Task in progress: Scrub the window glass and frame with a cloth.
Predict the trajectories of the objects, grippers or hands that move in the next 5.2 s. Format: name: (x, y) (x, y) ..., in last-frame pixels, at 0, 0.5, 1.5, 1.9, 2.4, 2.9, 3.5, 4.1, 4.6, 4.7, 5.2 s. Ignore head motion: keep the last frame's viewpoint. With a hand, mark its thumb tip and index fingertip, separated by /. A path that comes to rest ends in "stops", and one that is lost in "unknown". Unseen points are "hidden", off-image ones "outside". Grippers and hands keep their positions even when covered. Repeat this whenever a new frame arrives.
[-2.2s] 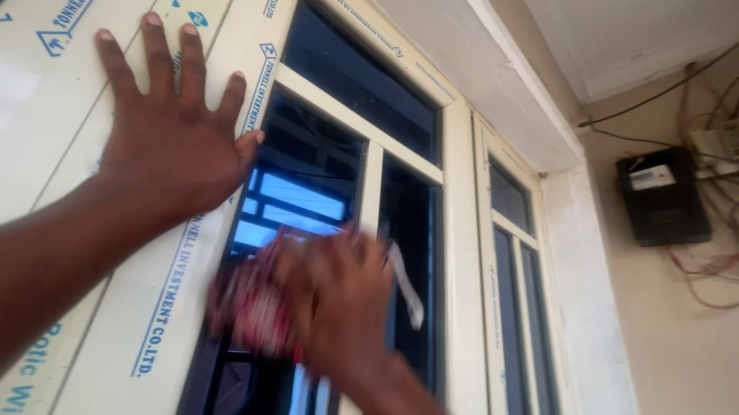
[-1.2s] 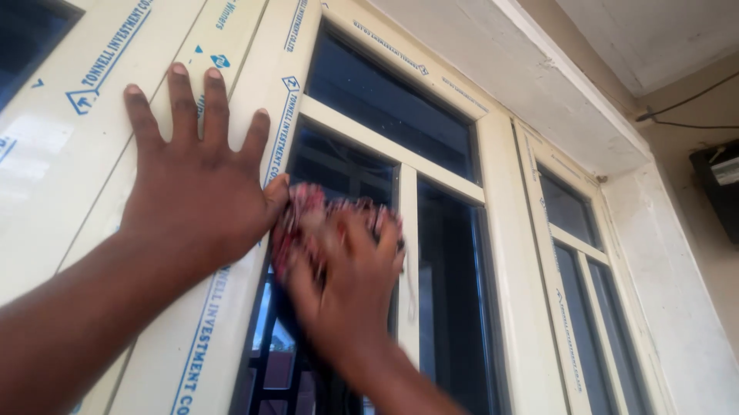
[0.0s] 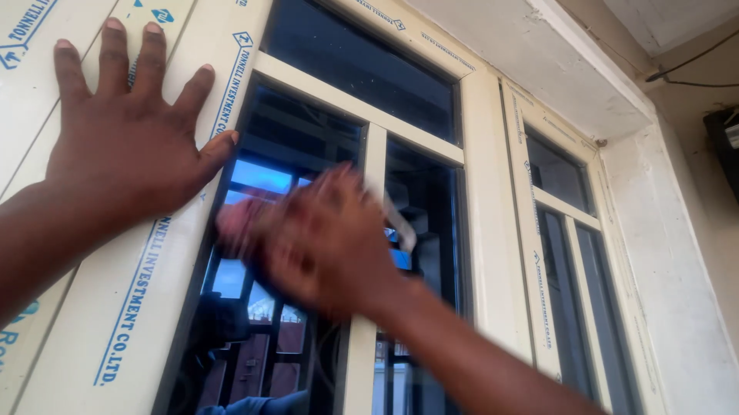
pink and black patterned cloth: (289, 225) (231, 347) (275, 199) (247, 281) (315, 179) (264, 255) (260, 327) (310, 238) (306, 220) (330, 143) (312, 293)
left hand: (225, 140)/(201, 65) (218, 125)/(190, 49) (215, 113)/(186, 34) (221, 115)/(193, 41) (238, 127)/(216, 87) (234, 126)/(219, 85) (229, 127)/(214, 87) (252, 117)/(221, 81) (286, 143)/(266, 84) (287, 142)/(266, 80) (280, 126)/(262, 74)
right hand: (276, 267)/(263, 227) (190, 410)/(176, 360) (250, 247)/(252, 202) (205, 343)/(197, 298) (273, 205)/(281, 175) (238, 307)/(231, 269) (242, 360)/(238, 318) (274, 258)/(274, 227) (283, 243)/(290, 210) (307, 152)/(314, 120) (297, 307)/(291, 267)

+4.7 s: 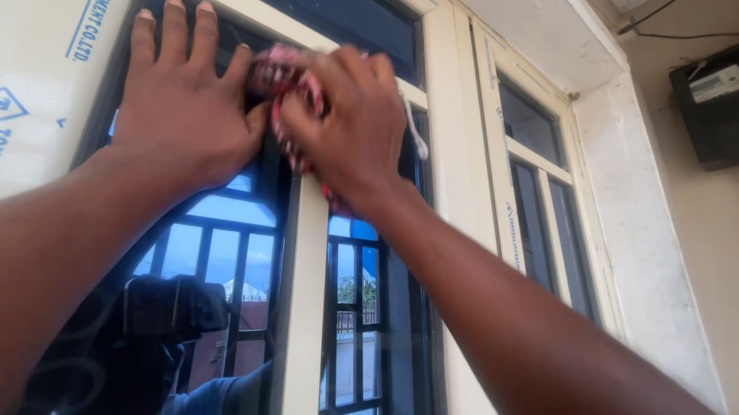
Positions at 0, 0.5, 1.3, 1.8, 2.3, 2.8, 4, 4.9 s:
pink and black patterned cloth: (309, 104) (290, 261) (282, 208) (275, 111) (176, 233) (122, 137) (182, 77) (156, 88)
left hand: (263, 104)/(239, 35) (255, 87)/(234, 28) (215, 71)/(191, 23) (144, 54)/outside (141, 39)/outside outside outside outside
right hand: (285, 113)/(292, 78) (274, 275)/(268, 233) (245, 230)/(261, 187) (249, 109)/(261, 78) (132, 223)/(134, 184) (36, 165)/(49, 99) (78, 90)/(77, 32) (74, 109)/(67, 62)

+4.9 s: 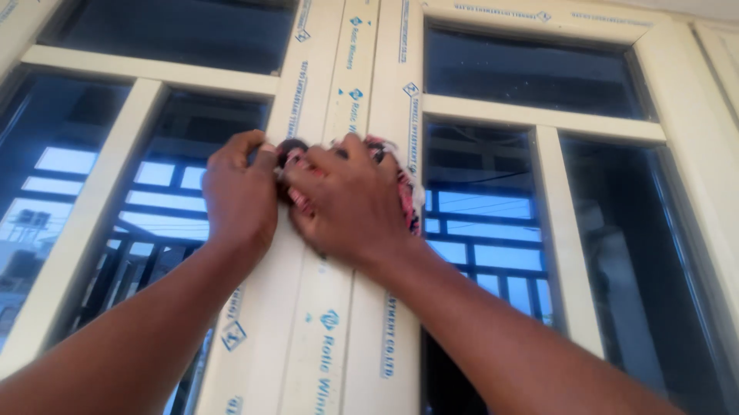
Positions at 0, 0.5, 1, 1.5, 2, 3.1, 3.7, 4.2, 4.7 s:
pink and black patterned cloth: (341, 179) (400, 134) (310, 141) (252, 143) (264, 138) (205, 161) (119, 137) (117, 116) (76, 150)
left hand: (259, 148)/(258, 141) (258, 173)/(232, 140) (217, 189)/(210, 152) (177, 187)/(168, 146) (164, 179)/(159, 149) (146, 166)/(148, 137) (18, 177)/(26, 140) (6, 150)/(11, 113) outside/(4, 112)
right hand: (299, 208)/(292, 180) (360, 146)/(365, 121) (277, 154)/(280, 133) (208, 172)/(202, 135) (206, 158)/(199, 133) (172, 176)/(164, 135) (77, 134)/(87, 96) (66, 133)/(64, 97) (24, 148)/(13, 115)

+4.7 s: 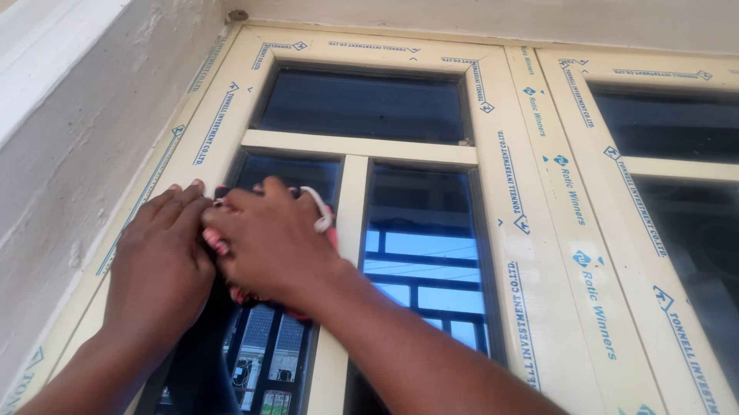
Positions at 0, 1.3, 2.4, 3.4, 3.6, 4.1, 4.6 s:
pink and black patterned cloth: (268, 236) (351, 256) (452, 332) (508, 280) outside (472, 399) (442, 381)
left hand: (194, 239)/(207, 202) (190, 253)/(195, 208) (389, 237)/(366, 200) (389, 246)/(368, 206) (386, 250)/(365, 211) (380, 258)/(363, 223) (372, 285)/(359, 247)
right hand: (229, 238)/(217, 205) (327, 282)/(318, 241) (425, 329)/(417, 293) (495, 290)/(478, 248) outside outside/(439, 413) outside/(394, 374)

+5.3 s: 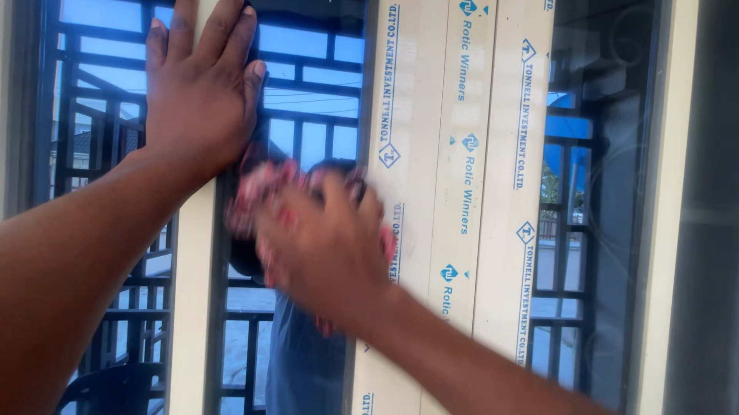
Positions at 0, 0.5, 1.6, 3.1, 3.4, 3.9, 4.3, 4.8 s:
pink and black patterned cloth: (303, 219) (326, 205) (329, 187) (277, 332) (321, 182) (311, 354) (336, 107) (307, 197)
left hand: (253, 67)/(243, 13) (252, 76)/(244, 26) (254, 74)/(244, 41) (249, 82)/(241, 30) (251, 77)/(244, 28) (254, 79)/(247, 28) (259, 74)/(250, 18) (267, 84)/(256, 24)
right hand: (272, 253)/(256, 212) (304, 241)/(286, 204) (302, 214)/(282, 183) (263, 379)/(238, 350) (314, 226)/(295, 205) (272, 317)/(243, 287) (311, 162)/(289, 113) (306, 234)/(282, 205)

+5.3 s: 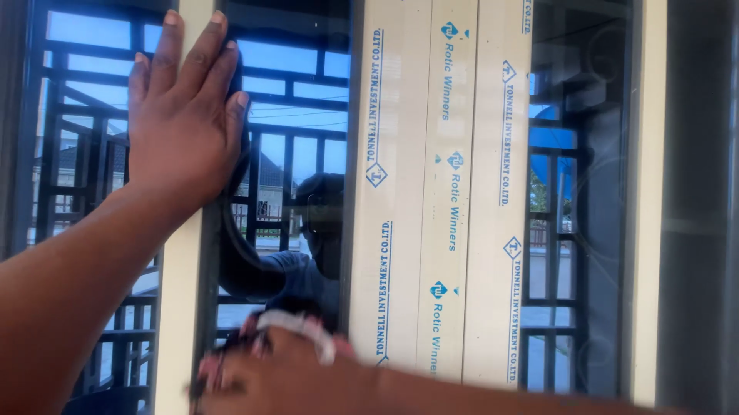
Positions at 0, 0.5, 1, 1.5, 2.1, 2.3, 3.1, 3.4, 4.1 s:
pink and black patterned cloth: (260, 352) (301, 247) (396, 88) (402, 86) (457, 26) (413, 126) (400, 119) (375, 168) (406, 82)
left hand: (236, 97)/(230, 48) (234, 101)/(228, 48) (231, 107)/(220, 56) (344, 21)/outside (353, 14)/outside (354, 13)/outside outside outside (343, 1)/outside
right hand: (238, 369)/(184, 361) (295, 267)/(279, 247) (384, 109)/(382, 63) (386, 103)/(379, 63) (435, 52)/(440, 5) (409, 139)/(404, 102) (390, 145)/(386, 108) (372, 184)/(359, 147) (399, 100)/(398, 58)

